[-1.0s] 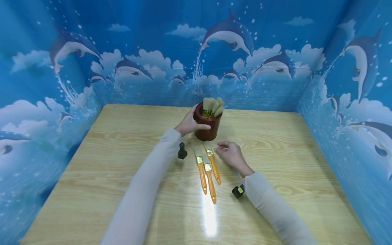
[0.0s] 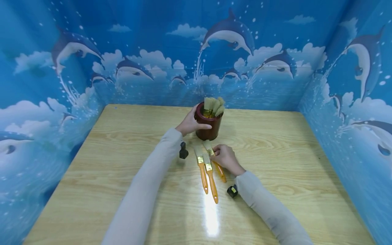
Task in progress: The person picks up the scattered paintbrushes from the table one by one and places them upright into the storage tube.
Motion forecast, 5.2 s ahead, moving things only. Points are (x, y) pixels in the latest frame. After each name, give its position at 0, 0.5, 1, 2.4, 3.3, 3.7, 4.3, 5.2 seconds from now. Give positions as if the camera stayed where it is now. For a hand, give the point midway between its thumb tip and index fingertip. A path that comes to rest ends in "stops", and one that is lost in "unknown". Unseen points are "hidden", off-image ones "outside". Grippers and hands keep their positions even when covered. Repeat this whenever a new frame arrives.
orange-handled paintbrush: (216, 162) (224, 160) (233, 154) (235, 104) (217, 100) (212, 112) hidden hidden
right hand: (211, 155) (221, 153) (229, 144) (235, 100) (216, 98) (215, 100) (227, 119) (210, 158)

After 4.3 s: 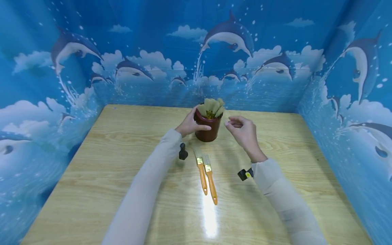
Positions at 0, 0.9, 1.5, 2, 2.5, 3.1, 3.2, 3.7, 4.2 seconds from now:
orange-handled paintbrush: (211, 180) (211, 180) (212, 178) (217, 176) (226, 166) (230, 143) (230, 138) (233, 113) (232, 99)
right hand: (226, 120) (210, 159) (206, 167) (211, 165) (222, 151) (231, 132) (232, 128) (235, 108) (234, 95)

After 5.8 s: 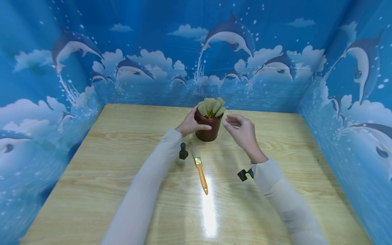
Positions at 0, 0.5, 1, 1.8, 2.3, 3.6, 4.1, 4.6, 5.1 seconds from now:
orange-handled paintbrush: (201, 171) (201, 171) (201, 171) (203, 170) (206, 171) (230, 130) (232, 105) (225, 100) (214, 113)
right hand: (224, 119) (214, 140) (202, 156) (198, 164) (201, 167) (229, 127) (230, 104) (224, 99) (220, 105)

